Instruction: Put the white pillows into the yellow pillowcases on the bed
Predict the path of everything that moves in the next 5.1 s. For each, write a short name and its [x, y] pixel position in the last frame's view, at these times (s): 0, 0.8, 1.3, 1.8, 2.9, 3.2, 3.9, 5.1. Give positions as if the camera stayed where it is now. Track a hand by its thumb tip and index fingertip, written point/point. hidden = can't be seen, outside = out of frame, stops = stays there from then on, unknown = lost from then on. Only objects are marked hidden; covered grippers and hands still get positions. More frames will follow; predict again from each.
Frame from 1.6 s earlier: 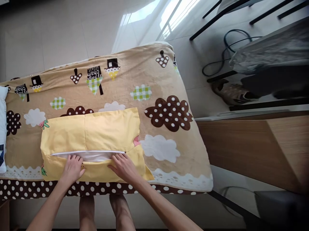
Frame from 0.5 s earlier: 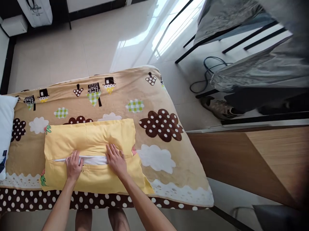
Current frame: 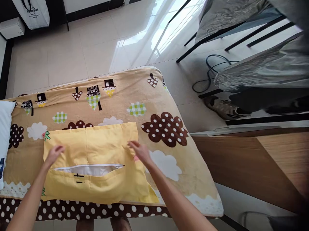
left hand: [62, 150]/[61, 150] [52, 136]/[45, 133] [69, 141]/[66, 135] [72, 138]/[71, 132] [81, 169]/[79, 157] [67, 170]/[63, 161] [48, 181]/[46, 180] unknown
right hand: [127, 142]/[128, 141] [130, 131]/[136, 127] [123, 138]/[124, 131] [108, 136]/[107, 129] [104, 166]/[103, 155] [117, 169]/[115, 158] [136, 186]/[133, 181] [146, 184]/[146, 186]

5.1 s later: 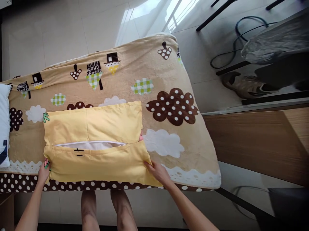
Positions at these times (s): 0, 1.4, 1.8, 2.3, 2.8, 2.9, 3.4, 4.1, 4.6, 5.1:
right hand: [147, 161]/[146, 163] [97, 154]/[95, 147] [100, 150]/[102, 148] [122, 151]/[119, 146] [128, 135]/[130, 136] [131, 134]/[134, 137] [130, 129]/[130, 124] [95, 123]/[93, 118] [102, 121]/[101, 112] [111, 119]/[109, 112]

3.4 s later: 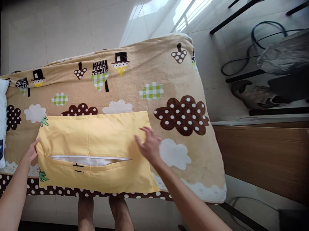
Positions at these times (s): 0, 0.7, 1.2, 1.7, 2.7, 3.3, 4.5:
left hand: [43, 140]/[42, 141] [72, 130]/[73, 123] [68, 130]/[69, 121] [62, 124]/[61, 118] [46, 137]/[43, 131] [73, 154]/[70, 144] [41, 175]/[40, 176]
right hand: [136, 136]/[136, 130] [98, 128]/[95, 121] [105, 125]/[105, 115] [115, 124]/[113, 116] [138, 131]/[140, 125] [105, 157]/[107, 146] [157, 181]/[164, 190]

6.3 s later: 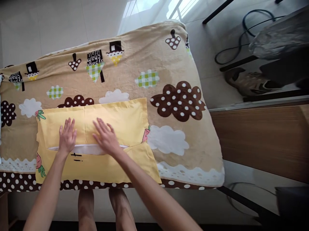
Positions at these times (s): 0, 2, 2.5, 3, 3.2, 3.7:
yellow rabbit-print pillowcase with white pillow inside: [93, 142] [103, 107] [94, 131] [96, 135] [96, 141] [93, 134]
right hand: [97, 133]/[96, 120] [246, 141]/[243, 129] [166, 170]/[163, 171] [169, 162]/[171, 167] [173, 169]/[171, 171] [102, 127]/[102, 114]

